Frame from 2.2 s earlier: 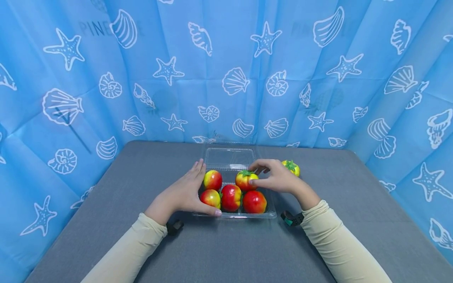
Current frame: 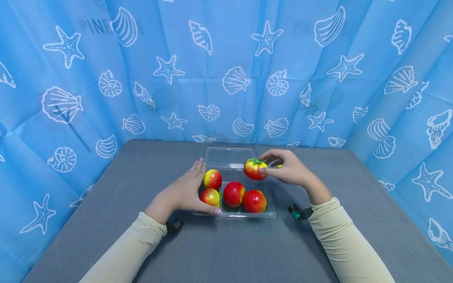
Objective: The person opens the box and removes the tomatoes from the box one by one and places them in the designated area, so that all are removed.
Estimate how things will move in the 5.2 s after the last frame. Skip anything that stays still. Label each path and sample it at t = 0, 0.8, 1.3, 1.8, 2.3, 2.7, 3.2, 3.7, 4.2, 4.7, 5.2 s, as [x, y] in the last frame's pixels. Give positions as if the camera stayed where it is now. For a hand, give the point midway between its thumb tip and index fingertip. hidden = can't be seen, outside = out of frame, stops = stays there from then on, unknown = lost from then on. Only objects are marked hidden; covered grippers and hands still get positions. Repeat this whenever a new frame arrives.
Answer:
red and yellow tomato: [256, 169] [261, 165] [266, 162] [270, 159] [276, 156] [285, 153] [298, 152] [305, 158] [306, 162] [308, 165] [309, 166]
right hand: [264, 166] [270, 162] [274, 158] [279, 156] [285, 153] [294, 150] [308, 149] [314, 153] [316, 159] [317, 161] [314, 153]

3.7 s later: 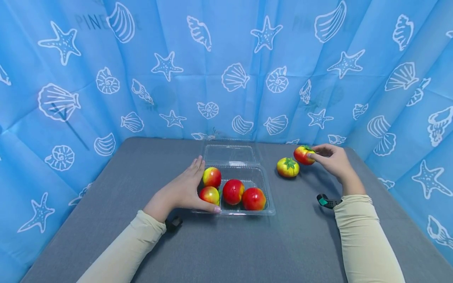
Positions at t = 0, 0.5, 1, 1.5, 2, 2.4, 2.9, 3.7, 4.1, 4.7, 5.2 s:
right hand: [314, 151] [316, 156] [317, 159] [314, 150] [297, 149] [283, 157] [272, 165] [263, 179] [260, 184] [257, 191] [257, 196]

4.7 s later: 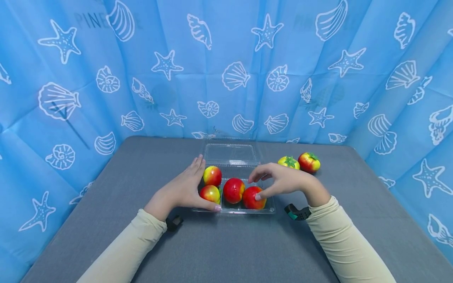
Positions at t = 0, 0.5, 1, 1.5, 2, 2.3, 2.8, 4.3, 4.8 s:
red and yellow tomato: [254, 198] [254, 198] [254, 197] [253, 195] [252, 190] [252, 188] [253, 183] [254, 181] [256, 177]
right hand: [257, 190] [257, 195] [257, 196] [255, 192] [255, 187] [255, 185] [256, 181] [258, 178] [261, 174]

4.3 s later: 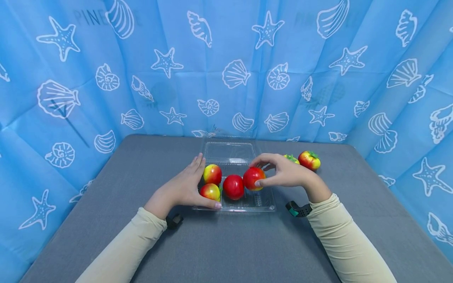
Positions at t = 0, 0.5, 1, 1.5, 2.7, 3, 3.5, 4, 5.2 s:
red and yellow tomato: [254, 179] [256, 175] [265, 166] [282, 155] [317, 149] [327, 150] [332, 158] [330, 162] [329, 162]
right hand: [258, 177] [261, 173] [270, 164] [284, 152] [322, 141] [332, 143] [338, 151] stops

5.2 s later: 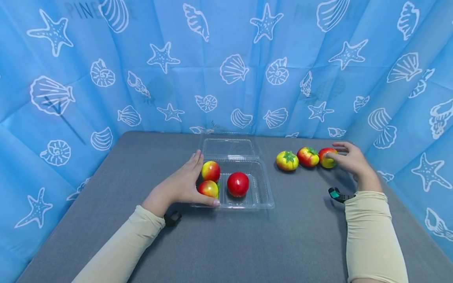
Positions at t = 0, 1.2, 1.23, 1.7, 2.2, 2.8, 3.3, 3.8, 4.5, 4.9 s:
right hand: [335, 148] [303, 136] [302, 136] [285, 144] [271, 153] [262, 160] [255, 165] [250, 170] [248, 174] [247, 175]

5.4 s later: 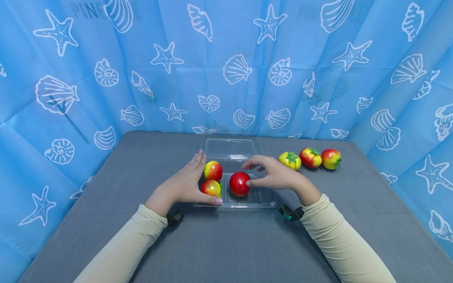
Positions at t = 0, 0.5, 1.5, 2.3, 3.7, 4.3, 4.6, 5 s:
mostly red tomato: [240, 184] [240, 184] [241, 184] [241, 186] [248, 176] [269, 170] [278, 169] [294, 168]
right hand: [250, 177] [251, 178] [247, 181] [246, 184] [255, 174] [278, 169] [287, 167] [303, 166]

